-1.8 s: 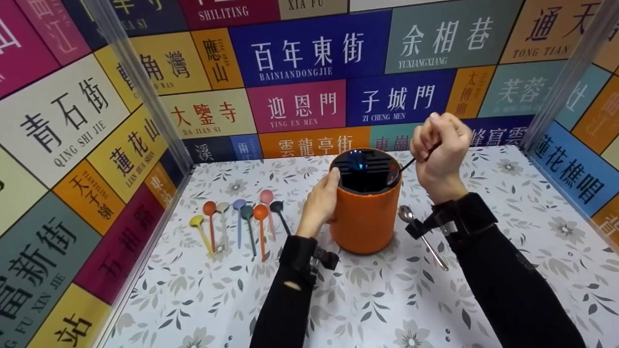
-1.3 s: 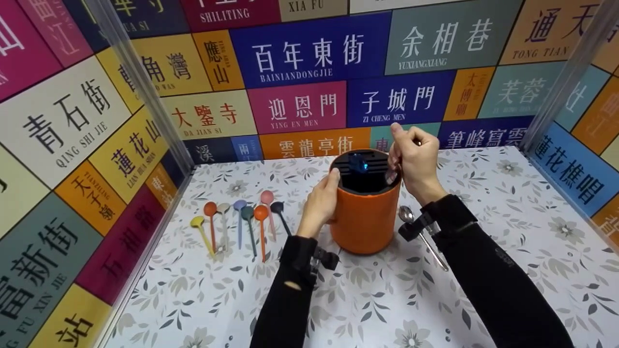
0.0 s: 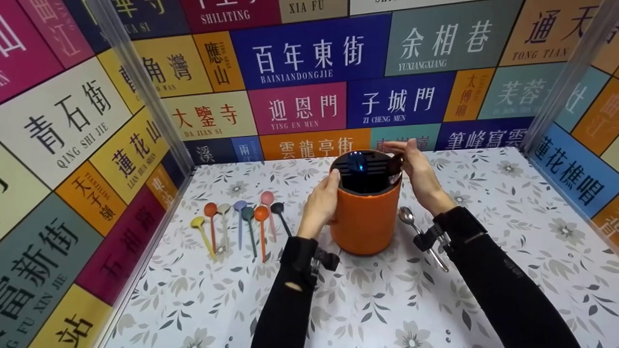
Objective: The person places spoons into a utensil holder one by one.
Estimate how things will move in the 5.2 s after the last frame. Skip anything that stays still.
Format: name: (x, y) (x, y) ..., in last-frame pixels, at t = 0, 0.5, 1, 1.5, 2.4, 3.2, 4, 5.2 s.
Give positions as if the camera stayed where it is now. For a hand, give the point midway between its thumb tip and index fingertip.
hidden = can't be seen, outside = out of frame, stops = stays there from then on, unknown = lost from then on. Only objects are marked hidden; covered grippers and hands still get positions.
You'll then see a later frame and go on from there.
silver metal spoon: (421, 235) (421, 235) (421, 235) (421, 235) hidden (410, 215) (430, 221) (423, 179)
right hand: (402, 137) (415, 149) (410, 190) (408, 213) unknown

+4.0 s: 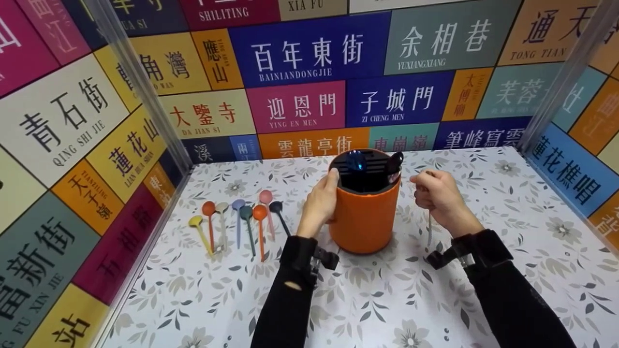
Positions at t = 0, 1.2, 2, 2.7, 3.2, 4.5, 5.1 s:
silver metal spoon: (429, 220) (424, 177) (416, 167) (399, 166) (393, 165) (385, 179) (385, 179)
right hand: (425, 180) (462, 133) (452, 125) (424, 135) (401, 138) (404, 140) (402, 158)

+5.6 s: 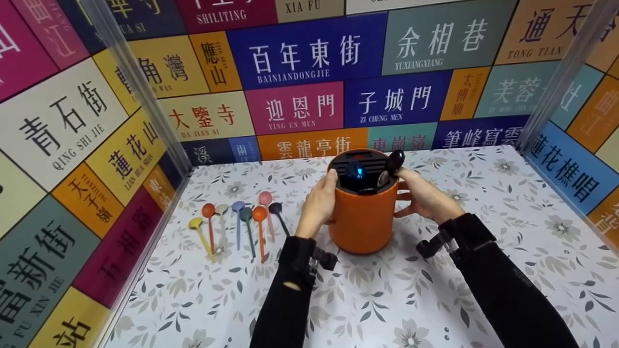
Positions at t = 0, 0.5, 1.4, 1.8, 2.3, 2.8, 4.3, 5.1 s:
small dark navy spoon: (280, 218) (280, 218) (280, 218) (288, 227) (296, 237) (303, 245) (304, 202) (311, 219)
left hand: (341, 166) (341, 165) (323, 169) (298, 181) (299, 199) (304, 211) (320, 203) (327, 187)

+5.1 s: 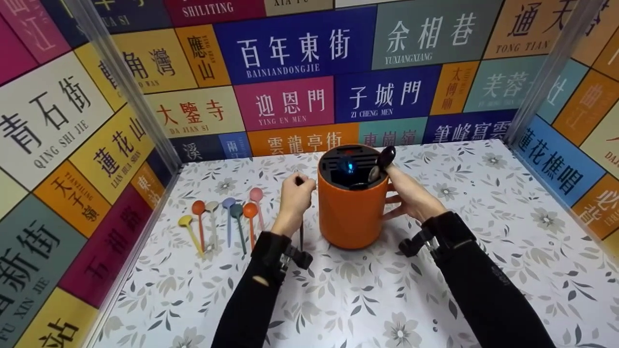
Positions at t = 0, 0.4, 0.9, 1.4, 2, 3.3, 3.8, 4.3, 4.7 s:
small dark navy spoon: (301, 215) (302, 205) (308, 187) (306, 162) (310, 160) hidden (338, 182) stops
left hand: (317, 182) (315, 169) (313, 147) (297, 124) (320, 133) (344, 131) (325, 133) (304, 148) (285, 162)

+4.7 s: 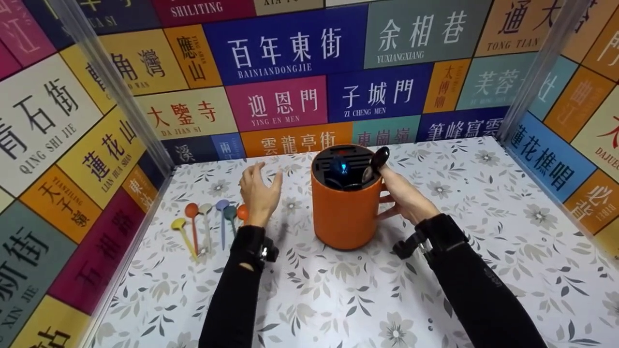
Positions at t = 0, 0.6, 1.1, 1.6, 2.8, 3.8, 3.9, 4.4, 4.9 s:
bright orange spoon: (243, 214) hidden hidden hidden (259, 194) (292, 207) (295, 203) (295, 181) (292, 158)
left hand: (278, 163) (262, 189) (259, 205) (262, 208) (277, 190) (291, 163) (293, 160) (275, 141) (264, 120)

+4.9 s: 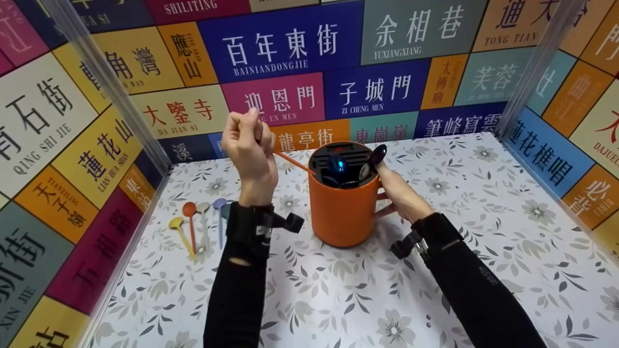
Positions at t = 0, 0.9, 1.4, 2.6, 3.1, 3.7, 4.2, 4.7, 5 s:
bright orange spoon: (285, 157) (315, 160) (319, 167) (329, 173) stops
left hand: (258, 118) (320, 128) (330, 136) (309, 128) (281, 152) (272, 172) (268, 187) (270, 193) (270, 201)

